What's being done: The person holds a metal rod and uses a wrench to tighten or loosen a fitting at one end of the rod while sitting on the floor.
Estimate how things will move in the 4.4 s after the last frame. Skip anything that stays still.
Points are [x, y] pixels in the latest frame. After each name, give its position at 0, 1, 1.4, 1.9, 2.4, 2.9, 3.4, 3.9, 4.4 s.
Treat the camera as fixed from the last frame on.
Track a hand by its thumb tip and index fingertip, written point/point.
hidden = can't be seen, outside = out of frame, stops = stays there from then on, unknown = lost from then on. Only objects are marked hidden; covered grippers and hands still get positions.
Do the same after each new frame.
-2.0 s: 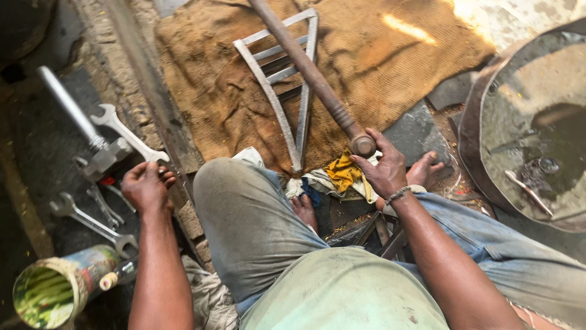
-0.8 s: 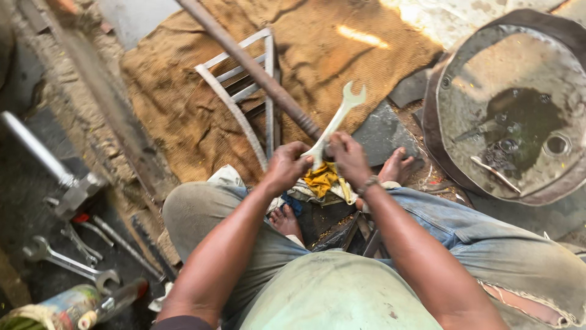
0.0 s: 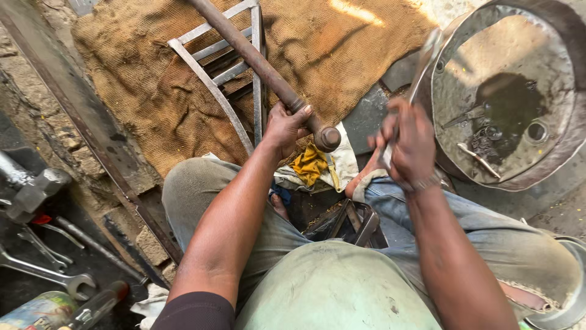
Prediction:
long rusty metal rod: [247, 53] [247, 46] [247, 46] [242, 44] [216, 28] [214, 47] [181, 41] [182, 43] [187, 51]
silver open-end wrench: [410, 96] [345, 178] [345, 189] [337, 133] [325, 125] [101, 139] [71, 258] stops
left hand: [308, 108]/[300, 102] [316, 101]/[309, 97] [316, 101]/[310, 97] [315, 103]/[308, 100] [325, 147]/[323, 146] [104, 205]/[102, 196] outside [4, 283]/outside outside
right hand: [401, 112]/[391, 112] [344, 173]/[339, 178] [343, 184]/[339, 189] [336, 139]/[333, 144] [322, 123]/[320, 120] [307, 118]/[305, 118] [291, 121]/[289, 124] [288, 122]/[288, 125] [285, 124]/[286, 127]

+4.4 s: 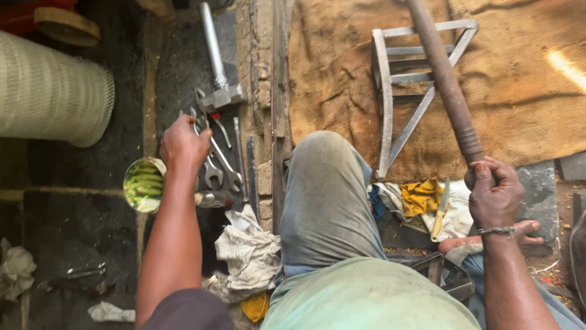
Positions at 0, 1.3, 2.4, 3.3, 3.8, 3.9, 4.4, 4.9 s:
long rusty metal rod: [440, 64] [445, 55] [463, 59] [464, 37] [465, 34] [467, 35] [471, 40] [459, 51]
silver open-end wrench: [205, 158] [205, 158] [228, 125] [490, 187] outside outside [503, 255] [495, 262]
small glass bottle with stopper: [211, 199] [161, 135] [192, 133] hidden hidden hidden hidden hidden
left hand: [209, 134]/[190, 124] [158, 126]/[142, 128] [246, 144]/[239, 139] [491, 171]/[480, 175] [521, 146]/[511, 146] [524, 147]/[511, 146] [526, 151]/[515, 150] [525, 154]/[512, 155]
right hand: [478, 167]/[475, 170] [490, 166]/[485, 168] [479, 192]/[510, 176] [496, 176]/[505, 185] outside outside [524, 225]/[513, 228] [500, 222]/[496, 237]

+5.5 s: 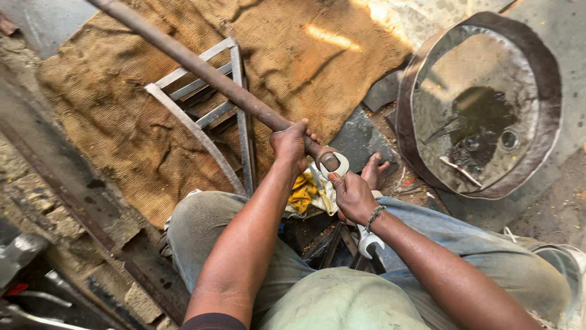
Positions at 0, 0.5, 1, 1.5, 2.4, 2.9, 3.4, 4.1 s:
long rusty metal rod: [197, 66] [183, 55] [200, 66] [199, 65] [184, 56] [199, 62] [193, 54] [179, 49]
silver open-end wrench: [353, 204] [376, 191] [363, 195] [375, 155] [353, 203] [386, 162] [380, 140] [324, 199]
left hand: [305, 120]/[301, 125] [307, 117]/[305, 122] [304, 120]/[301, 126] [304, 124]/[300, 128] [296, 109]/[300, 120] [303, 117]/[305, 123] [304, 123]/[303, 127] [303, 108]/[308, 119]
right hand: [330, 177]/[338, 183] [347, 167]/[353, 173] [336, 176]/[346, 175] [334, 175]/[347, 161] [343, 171]/[341, 188] [346, 167]/[355, 164] [341, 167]/[361, 156] [340, 172]/[328, 178]

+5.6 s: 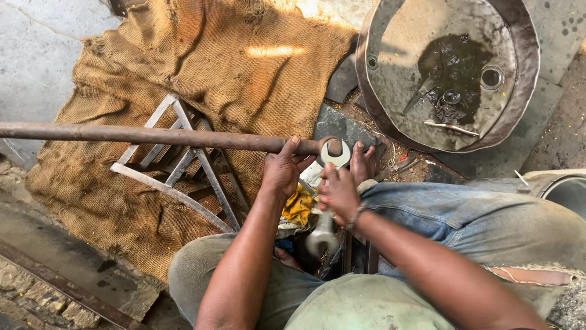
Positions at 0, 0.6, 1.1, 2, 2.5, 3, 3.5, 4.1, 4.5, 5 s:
long rusty metal rod: [151, 136] [154, 136] [159, 138] [143, 137] [159, 129] [149, 125] [139, 141] [138, 144] [139, 147] [125, 161]
silver open-end wrench: [329, 195] [369, 186] [387, 184] [360, 160] [353, 183] [334, 177] [330, 178] [330, 187] [324, 176] [329, 150]
left hand: [295, 138]/[297, 140] [297, 139]/[300, 141] [298, 141]/[302, 142] [276, 155]/[281, 158] [284, 137]/[290, 140] [272, 146]/[279, 148] [267, 153]/[274, 151] [264, 158]/[265, 159] [237, 235]/[208, 227] [217, 251]/[193, 239]
right hand: [328, 162]/[324, 175] [340, 163]/[365, 146] [358, 163]/[366, 176] [322, 189]/[337, 172] [321, 171]/[328, 154] [304, 182]/[303, 151] [304, 179]/[303, 158] [293, 188]/[297, 153] [293, 178]/[299, 161] [299, 158]/[297, 133]

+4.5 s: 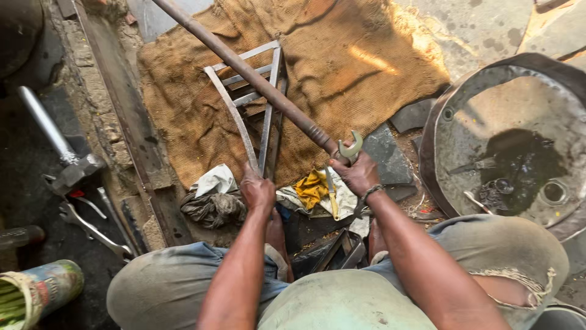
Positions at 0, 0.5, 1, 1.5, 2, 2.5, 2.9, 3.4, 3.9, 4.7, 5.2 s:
long rusty metal rod: [238, 66] [223, 69] [235, 80] [208, 73] [213, 70] [217, 69] [214, 71] [211, 68] [211, 67] [216, 65] [221, 67]
silver open-end wrench: [355, 179] [373, 161] [375, 164] [365, 189] [325, 169] [325, 171] [374, 200] [423, 151] [406, 119] [330, 175] [402, 177]
left hand: [259, 180]/[243, 159] [236, 182]/[225, 161] [306, 145]/[291, 142] [310, 114]/[315, 116] [314, 113]/[319, 117] [316, 111]/[317, 116] [317, 112]/[314, 117] [317, 114]/[313, 117] [318, 115]/[311, 120] stops
right hand: [330, 164]/[343, 156] [346, 151]/[357, 132] [350, 150]/[363, 136] [367, 165]/[360, 174] [349, 154]/[334, 155] [350, 159]/[335, 162] [367, 172]/[364, 186] [383, 140]/[400, 155] [364, 149]/[396, 140] [356, 158]/[340, 161] [364, 158]/[382, 164]

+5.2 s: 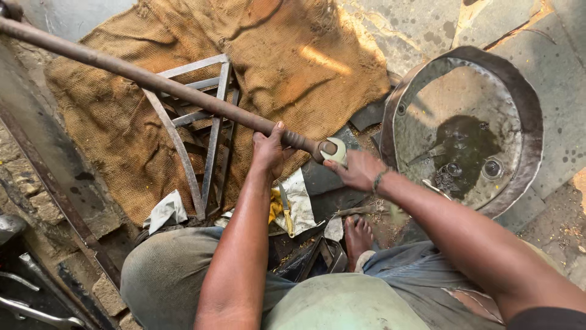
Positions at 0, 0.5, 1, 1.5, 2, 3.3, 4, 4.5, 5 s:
silver open-end wrench: [364, 179] [364, 185] [376, 174] [371, 153] [367, 126] [372, 128] [298, 200] [367, 177] [360, 191]
right hand: [327, 165]/[343, 168] [327, 174]/[337, 164] [338, 160]/[348, 163] [329, 171]/[353, 162] [334, 159]/[355, 145] [337, 153]/[349, 146] [322, 165]/[303, 180] [326, 168]/[342, 172] [332, 165]/[344, 181]

